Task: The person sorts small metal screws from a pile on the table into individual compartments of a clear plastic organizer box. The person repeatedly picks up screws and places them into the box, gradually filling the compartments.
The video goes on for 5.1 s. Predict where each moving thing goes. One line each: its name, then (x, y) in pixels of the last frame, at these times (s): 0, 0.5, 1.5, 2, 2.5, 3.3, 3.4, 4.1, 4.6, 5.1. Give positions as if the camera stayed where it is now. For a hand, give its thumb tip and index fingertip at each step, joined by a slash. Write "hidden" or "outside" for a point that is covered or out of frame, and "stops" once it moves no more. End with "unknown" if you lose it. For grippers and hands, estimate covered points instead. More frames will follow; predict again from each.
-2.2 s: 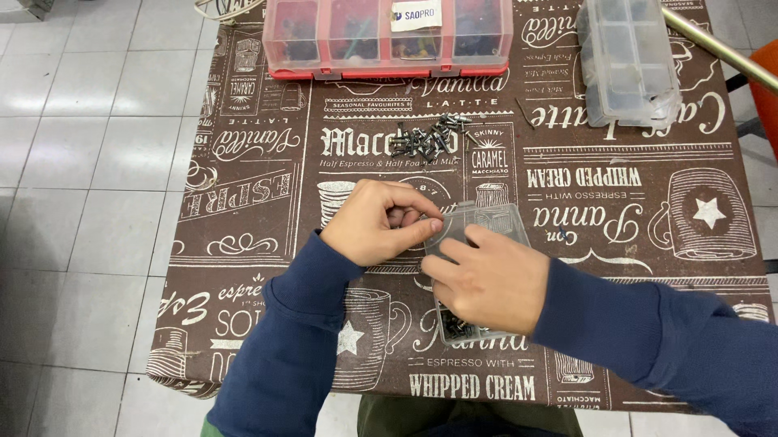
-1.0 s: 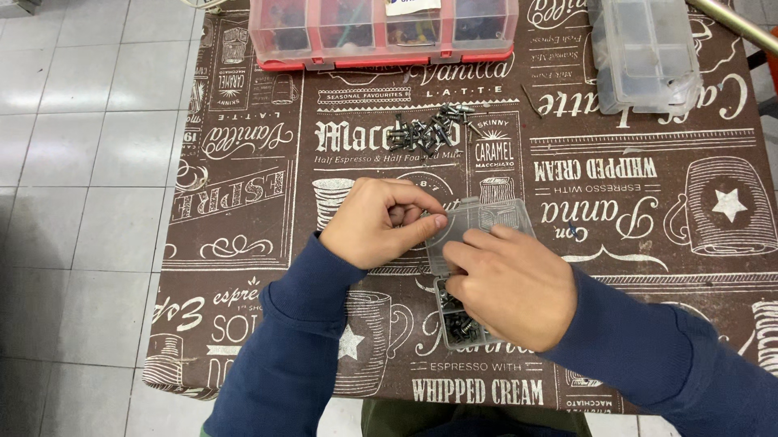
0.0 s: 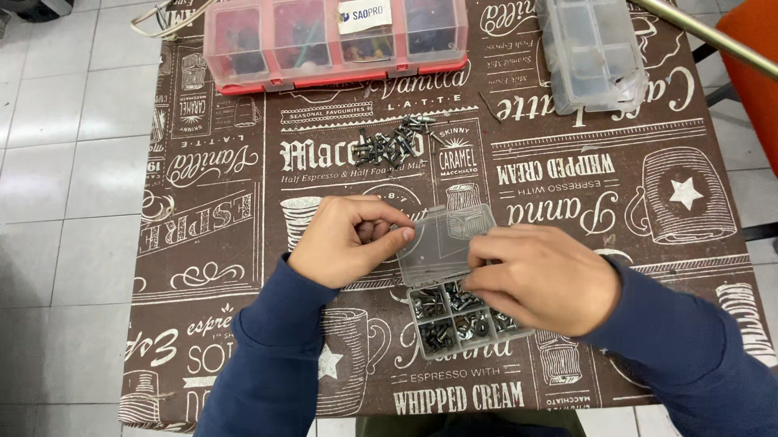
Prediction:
right hand: (481, 287)/(480, 291) (458, 289)/(482, 305) (477, 298)/(472, 291) (475, 291)/(478, 291) (460, 292)/(465, 290) (457, 290)/(469, 291) (456, 295)/(463, 287) (460, 282)/(467, 281) (475, 280)/(473, 281) (468, 280)/(479, 285)

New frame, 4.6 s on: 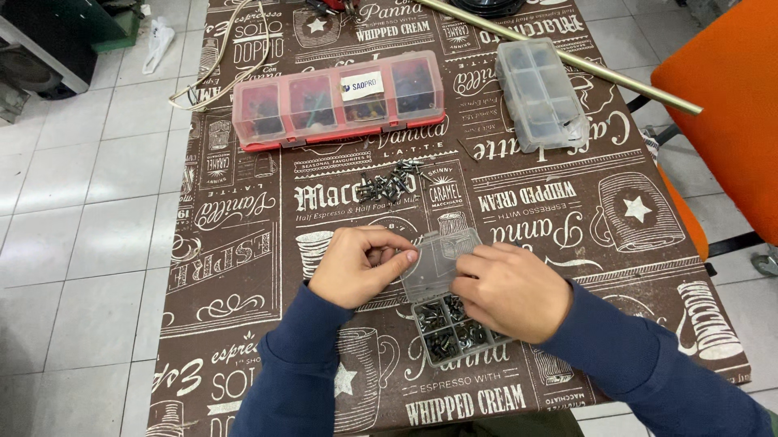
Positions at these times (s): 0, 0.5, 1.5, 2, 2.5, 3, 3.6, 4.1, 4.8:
right hand: (468, 294)/(467, 295) (462, 294)/(472, 298) (458, 293)/(458, 293) (457, 303)/(466, 303) (463, 306)/(465, 309) (454, 315)/(454, 313) (452, 320)/(464, 318) (460, 317)/(460, 311) (457, 313)/(458, 310)

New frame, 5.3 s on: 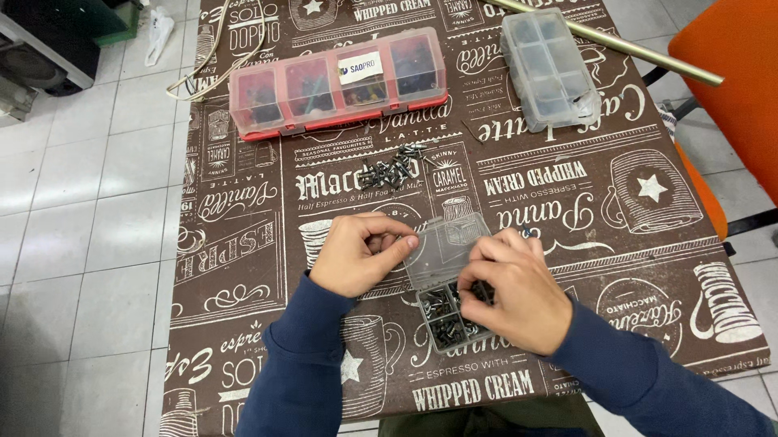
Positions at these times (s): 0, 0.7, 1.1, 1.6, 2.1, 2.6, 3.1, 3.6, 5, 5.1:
right hand: (466, 298)/(468, 293) (490, 289)/(483, 292) (476, 280)/(477, 284) (483, 286)/(479, 290) (467, 299)/(469, 300) (463, 282)/(478, 290) (468, 298)/(471, 296) (461, 299)/(472, 295) (462, 280)/(467, 278) (487, 286)/(485, 286)

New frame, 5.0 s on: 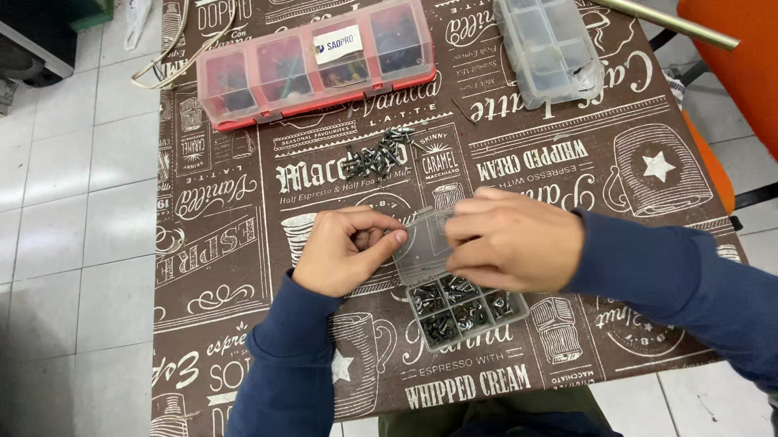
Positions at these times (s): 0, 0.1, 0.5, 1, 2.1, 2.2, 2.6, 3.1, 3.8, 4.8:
small clear plastic organizer box with screws: (455, 276) (455, 275) (450, 267) (446, 259) (446, 265) (447, 266) (452, 265) stops
left hand: (402, 237)/(404, 235) (402, 237)/(404, 234) (426, 258)/(429, 251) (438, 267)/(437, 263) (430, 262)/(433, 257) (429, 261)/(431, 257) (426, 262)/(429, 257) (425, 260)/(429, 254) (424, 259)/(426, 254) (420, 260)/(423, 256)
right hand: (456, 272)/(461, 270) (482, 277)/(481, 278) (493, 285)/(477, 279) (494, 285)/(481, 285) (467, 290)/(494, 292) (477, 287)/(503, 291) (483, 291)/(472, 285) (472, 287)/(514, 296) (469, 287)/(489, 284) (477, 290)/(490, 289)

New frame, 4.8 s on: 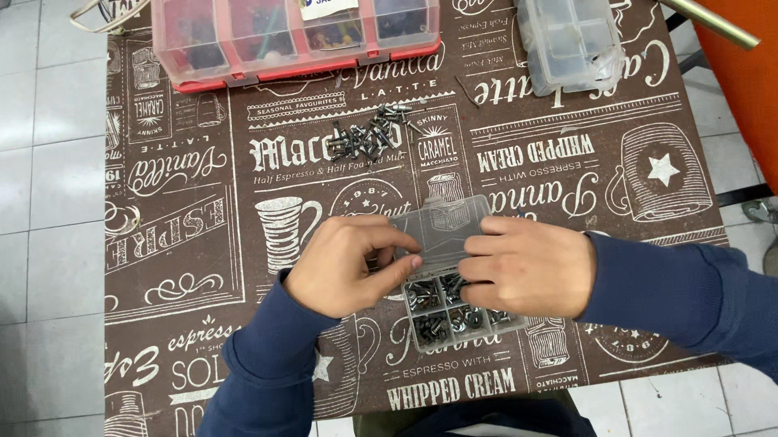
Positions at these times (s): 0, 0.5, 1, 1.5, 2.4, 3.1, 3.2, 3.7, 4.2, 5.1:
right hand: (470, 290)/(484, 289) (466, 287)/(477, 286) (467, 288)/(479, 288) (471, 289)/(483, 289) (489, 296)/(483, 293) (485, 308)/(491, 290) (478, 301)/(489, 287) (461, 289)/(479, 297) (463, 275)/(481, 288) (488, 287)/(475, 288)

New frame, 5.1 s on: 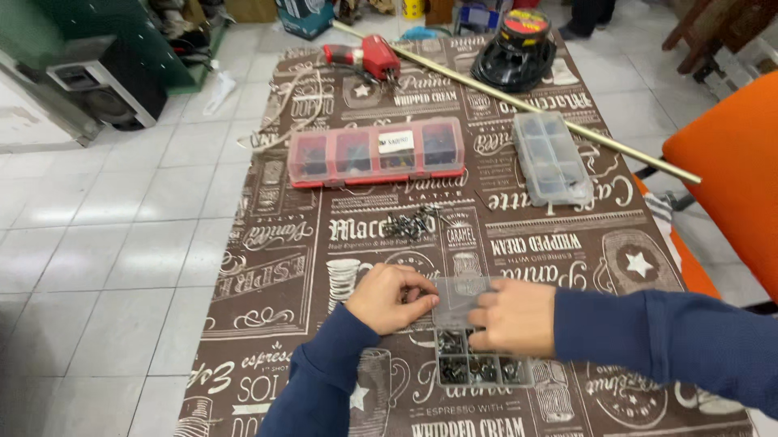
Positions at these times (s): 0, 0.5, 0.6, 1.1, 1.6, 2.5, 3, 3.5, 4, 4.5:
right hand: (499, 345)/(488, 344) (508, 341)/(491, 345) (507, 342)/(496, 343) (501, 339)/(488, 344) (503, 342)/(488, 349) (496, 347)/(490, 353) (502, 359)/(490, 356) (495, 362)/(502, 362) (497, 363)/(488, 358) (499, 371)/(489, 364)

